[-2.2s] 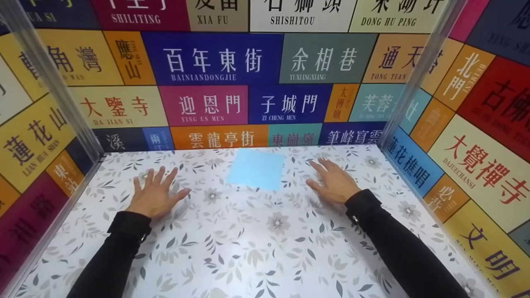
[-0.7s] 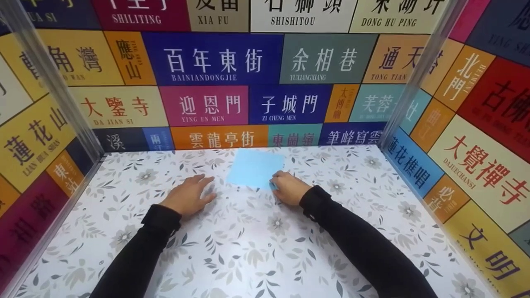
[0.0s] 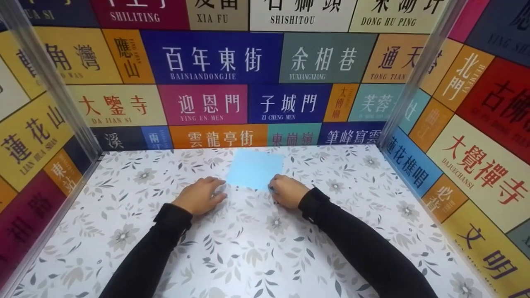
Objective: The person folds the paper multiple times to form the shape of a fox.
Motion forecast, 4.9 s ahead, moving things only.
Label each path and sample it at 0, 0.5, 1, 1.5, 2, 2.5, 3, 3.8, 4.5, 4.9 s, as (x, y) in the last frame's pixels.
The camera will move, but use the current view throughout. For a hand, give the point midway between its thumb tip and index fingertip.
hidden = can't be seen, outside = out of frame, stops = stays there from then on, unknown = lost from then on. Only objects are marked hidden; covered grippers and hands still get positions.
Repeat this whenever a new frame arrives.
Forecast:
light blue square paper: (254, 170) (255, 177) (256, 185) (254, 193) (256, 200) (256, 207) (256, 213) (257, 226) (256, 231) (256, 230)
left hand: (231, 184) (236, 186) (241, 193) (241, 194) (242, 200) (241, 207) (241, 213) (241, 228) stops
right hand: (277, 187) (278, 193) (280, 201) (280, 209) (282, 217) (282, 222) (282, 215) (284, 228) (285, 234) (286, 235)

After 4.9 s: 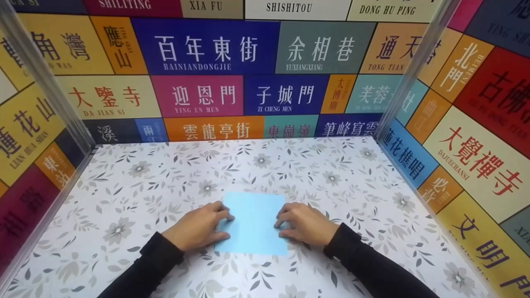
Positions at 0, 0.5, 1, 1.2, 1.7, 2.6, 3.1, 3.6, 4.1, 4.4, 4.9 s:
left hand: (237, 224) (236, 225) (236, 224) (236, 224) (237, 224) (233, 198) (238, 192) (239, 190) (241, 188) (243, 190) (245, 186)
right hand: (283, 227) (282, 233) (284, 242) (285, 240) (286, 230) (284, 227) stops

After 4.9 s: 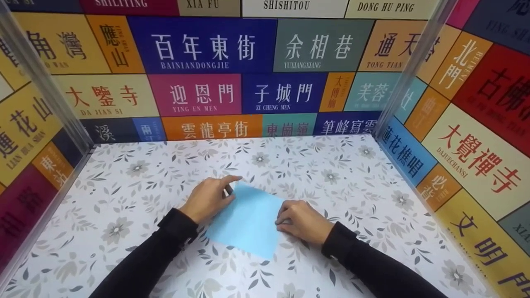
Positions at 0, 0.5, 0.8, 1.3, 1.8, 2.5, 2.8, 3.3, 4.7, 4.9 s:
light blue square paper: (248, 220) (253, 225) (256, 227) (260, 228) stops
left hand: (243, 185) (252, 212) (255, 223) (260, 235) (265, 239) (265, 241) (265, 242) (267, 245) (265, 248) (265, 249)
right hand: (281, 222) (282, 222) (282, 222) (284, 223) (285, 222) (290, 221) (281, 225) (276, 237) (275, 242) (275, 243)

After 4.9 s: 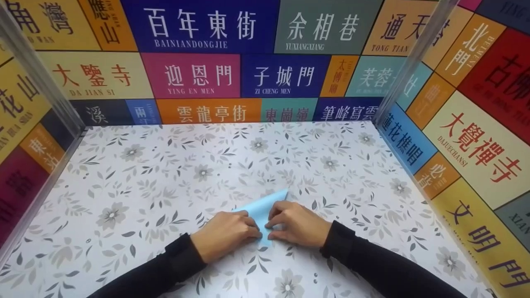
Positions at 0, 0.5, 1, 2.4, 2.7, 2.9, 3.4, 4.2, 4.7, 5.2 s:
right hand: (273, 229) (273, 230) (274, 229) (275, 227) (274, 227) (273, 222) (262, 198) (255, 200) stops

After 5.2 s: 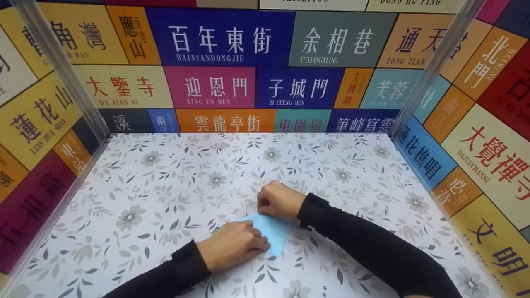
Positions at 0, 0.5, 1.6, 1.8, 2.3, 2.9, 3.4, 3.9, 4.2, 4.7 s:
right hand: (265, 207) (265, 206) (270, 203) (270, 202) (276, 202) (279, 199) (285, 198) (288, 197) (289, 197) (296, 194)

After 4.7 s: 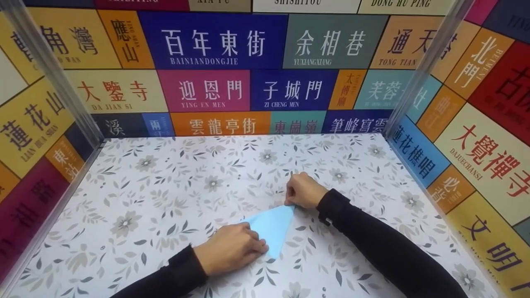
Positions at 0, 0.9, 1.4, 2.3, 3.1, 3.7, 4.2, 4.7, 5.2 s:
left hand: (270, 248) (270, 249) (269, 249) (269, 249) (268, 243) (264, 213) (262, 214) (258, 215) (253, 216)
right hand: (293, 196) (301, 192) (284, 215) (281, 230) stops

